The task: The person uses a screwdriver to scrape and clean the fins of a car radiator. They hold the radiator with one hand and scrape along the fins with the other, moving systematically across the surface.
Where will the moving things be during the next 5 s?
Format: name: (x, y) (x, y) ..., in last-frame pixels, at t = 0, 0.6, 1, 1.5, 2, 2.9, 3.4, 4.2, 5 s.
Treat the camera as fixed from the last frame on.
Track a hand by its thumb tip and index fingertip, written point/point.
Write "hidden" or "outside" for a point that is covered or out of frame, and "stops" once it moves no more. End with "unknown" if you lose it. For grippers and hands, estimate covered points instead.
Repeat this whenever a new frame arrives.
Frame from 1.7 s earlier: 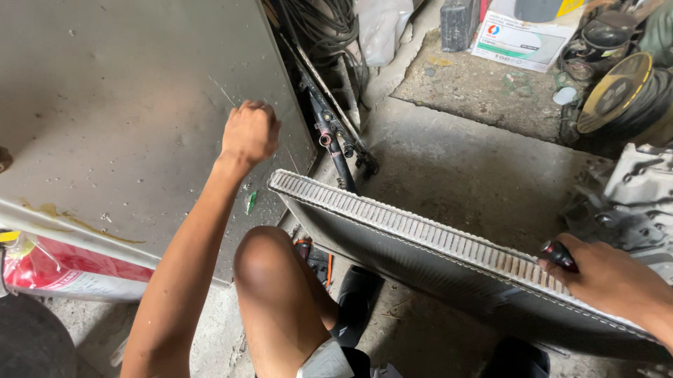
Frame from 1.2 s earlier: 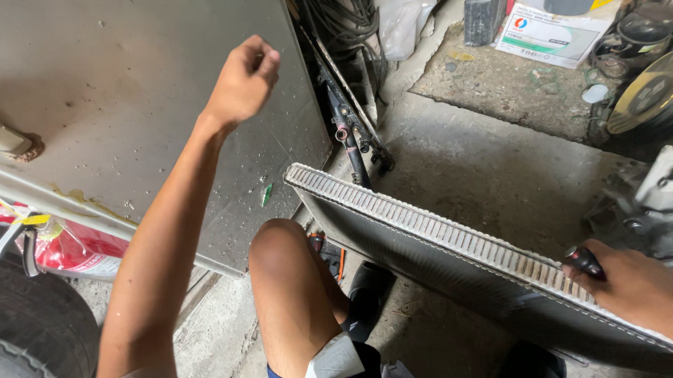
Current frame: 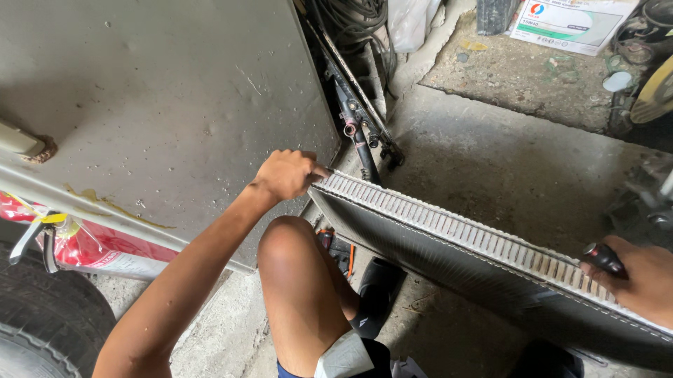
aluminium car radiator: (478, 273) (479, 273) (475, 271) (479, 272) (476, 271) (471, 271) (486, 267) (492, 266) (503, 253)
screwdriver with black and red handle: (608, 260) (606, 261) (602, 261) (602, 262) (603, 264) (604, 266) (609, 275) outside (636, 281)
left hand: (313, 178)/(325, 176) (300, 185)/(317, 177) (286, 183)/(311, 173) (301, 185)/(314, 183) (297, 178)/(307, 173) (308, 129)/(312, 110) (393, 162)/(377, 188) (407, 201)/(381, 207) (430, 193)/(411, 191)
right hand: (584, 270)/(595, 266) (582, 269)/(594, 266) (577, 267)/(590, 262) (578, 268)/(591, 267) (580, 270)/(589, 263) (581, 274)/(592, 269) (584, 279)/(601, 279) (662, 289)/outside (600, 286)/(629, 260)

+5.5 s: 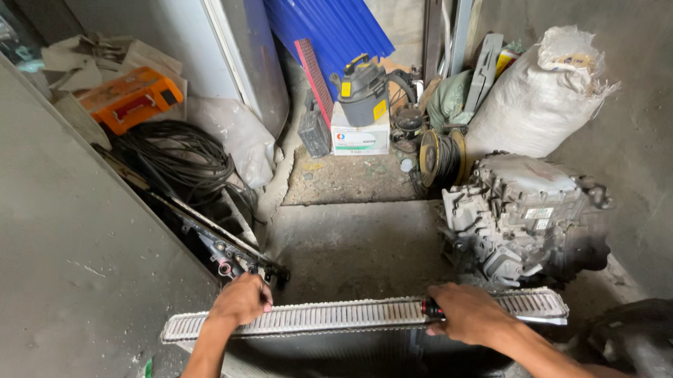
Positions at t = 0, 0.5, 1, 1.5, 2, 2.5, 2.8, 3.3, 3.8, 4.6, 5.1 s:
aluminium car radiator: (366, 325) (363, 336) (343, 334) (334, 328) stops
screwdriver with black and red handle: (435, 310) (433, 318) (463, 289) (428, 254) (409, 271) (412, 293) (410, 295) (447, 311) (431, 298) (440, 303) (432, 318)
left hand: (264, 308)/(267, 305) (274, 293)/(276, 293) (403, 339)/(396, 292) (404, 337)/(389, 302) (408, 340)/(385, 309) (408, 340)/(386, 311) (408, 341)/(386, 309) (410, 336)/(385, 306) (412, 339)/(387, 309) (411, 340)/(386, 312) (411, 343)/(385, 315)
right hand: (432, 332)/(439, 303) (432, 339)/(438, 310) (449, 307)/(450, 281) (420, 225)/(431, 237) (422, 244)/(414, 270) (422, 279)/(418, 309) (421, 284)/(417, 314) (495, 298)/(461, 329) (466, 277)/(444, 313) (481, 283)/(455, 316) (477, 313)/(445, 335)

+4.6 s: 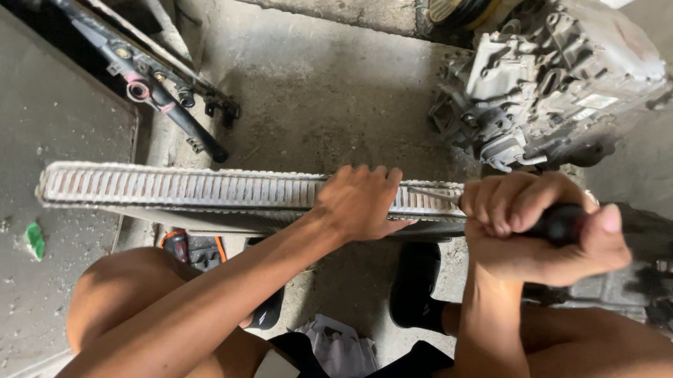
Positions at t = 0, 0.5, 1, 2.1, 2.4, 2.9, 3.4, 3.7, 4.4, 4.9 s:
screwdriver with black and red handle: (510, 214) (491, 232) (510, 238) (516, 288) (488, 244) (506, 234) (501, 219) (481, 205) (464, 206) (501, 222)
left hand: (409, 224)/(381, 185) (410, 227)/(379, 189) (406, 227)/(380, 184) (399, 221)/(375, 177) (397, 227)/(371, 187) (397, 227)/(371, 187) (397, 229)/(372, 193) (398, 229)/(373, 192) (394, 229)/(373, 192) (401, 228)/(373, 190)
right hand: (621, 212)/(522, 232) (589, 252)/(501, 255) (613, 265)/(514, 262) (609, 314)/(508, 298) (571, 273)/(485, 264) (600, 243)/(501, 257) (568, 206)/(480, 229) (543, 189)/(467, 222) (506, 189)/(444, 226) (586, 211)/(491, 233)

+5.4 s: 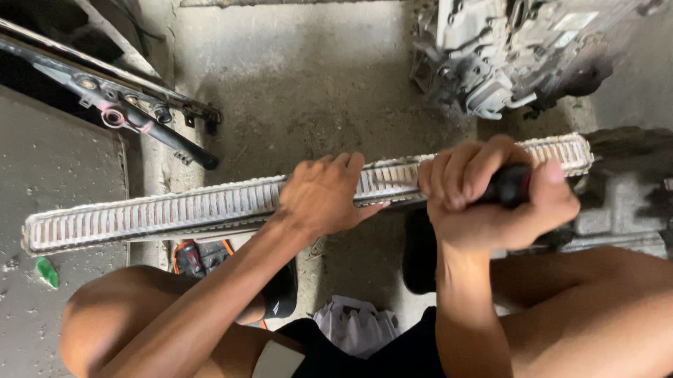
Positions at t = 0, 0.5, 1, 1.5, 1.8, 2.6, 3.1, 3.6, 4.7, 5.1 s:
screwdriver with black and red handle: (473, 186) (490, 175) (490, 181) (494, 174) (489, 207) (456, 186) (483, 218) (478, 180) (480, 164) (495, 180)
left hand: (383, 207)/(354, 171) (375, 207)/(347, 173) (378, 207)/(349, 169) (385, 206)/(355, 170) (392, 202)/(359, 165) (401, 203)/(369, 167) (401, 199)/(368, 160) (403, 204)/(370, 163) stops
right hand: (562, 166)/(475, 200) (594, 159)/(501, 191) (613, 164)/(510, 194) (590, 157)/(512, 189) (597, 195)/(501, 221) (527, 176)/(465, 207) (583, 224)/(487, 237) (585, 169)/(492, 205) (587, 147)/(497, 184) (607, 165)/(513, 197)

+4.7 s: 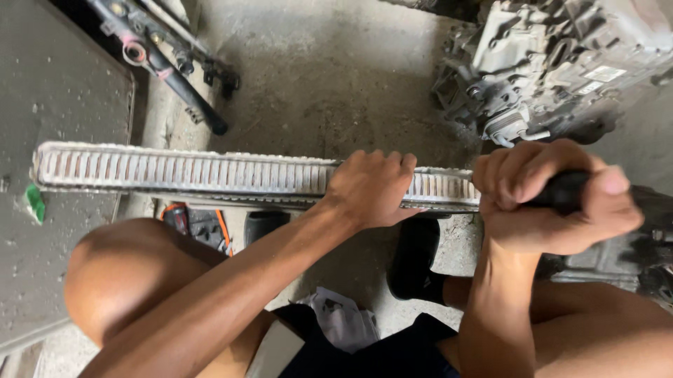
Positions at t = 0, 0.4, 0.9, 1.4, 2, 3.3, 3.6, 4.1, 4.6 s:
screwdriver with black and red handle: (526, 189) (534, 206) (529, 198) (528, 218) (544, 171) (516, 194) (517, 195) (361, 259) (507, 226)
left hand: (420, 213)/(398, 167) (420, 213)/(396, 164) (423, 211)/(397, 165) (418, 211)/(395, 165) (419, 209)/(394, 166) (408, 212)/(385, 171) (411, 213)/(386, 171) (391, 200)/(378, 169) (404, 214)/(384, 171)
right hand: (639, 194)/(535, 211) (649, 214)/(546, 226) (647, 215)/(539, 226) (634, 221)/(531, 236) (663, 159)/(553, 187) (596, 184)/(498, 209) (607, 179)/(502, 210) (325, 254)/(356, 253) (585, 245)/(484, 241)

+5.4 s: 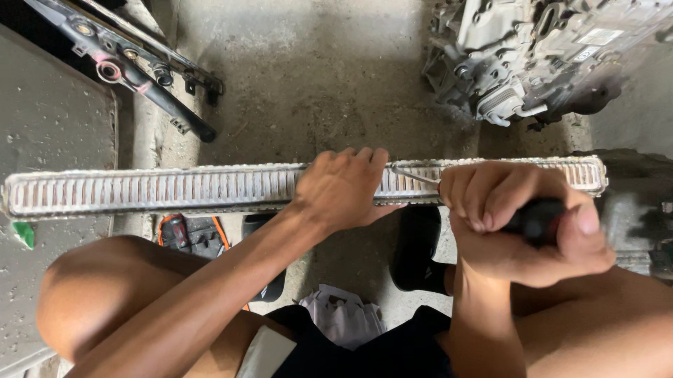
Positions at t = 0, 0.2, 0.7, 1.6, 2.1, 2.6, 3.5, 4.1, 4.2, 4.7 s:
aluminium car radiator: (302, 186) (301, 182) (298, 186) (297, 197) (304, 189) (328, 186) (326, 193) (320, 197) (319, 194) (310, 195)
screwdriver with black and red handle: (496, 207) (499, 227) (531, 243) (538, 221) (549, 181) (545, 177) (519, 181) (424, 196) (355, 224) (486, 197)
left hand: (399, 211)/(369, 168) (399, 205)/(371, 161) (399, 209)/(373, 162) (399, 219)/(368, 175) (384, 215)/(374, 157) (350, 219)/(368, 186) (363, 219)/(369, 163) (354, 217)/(360, 172) (354, 213)/(362, 168) (376, 218)/(368, 167)
right hand: (595, 218)/(495, 235) (603, 226)/(496, 242) (659, 266)/(542, 269) (610, 246)/(553, 221) (665, 164)/(556, 197) (640, 160)/(538, 190) (623, 167)/(516, 193) (390, 188)/(379, 192) (301, 225)/(325, 211) (501, 205)/(437, 206)

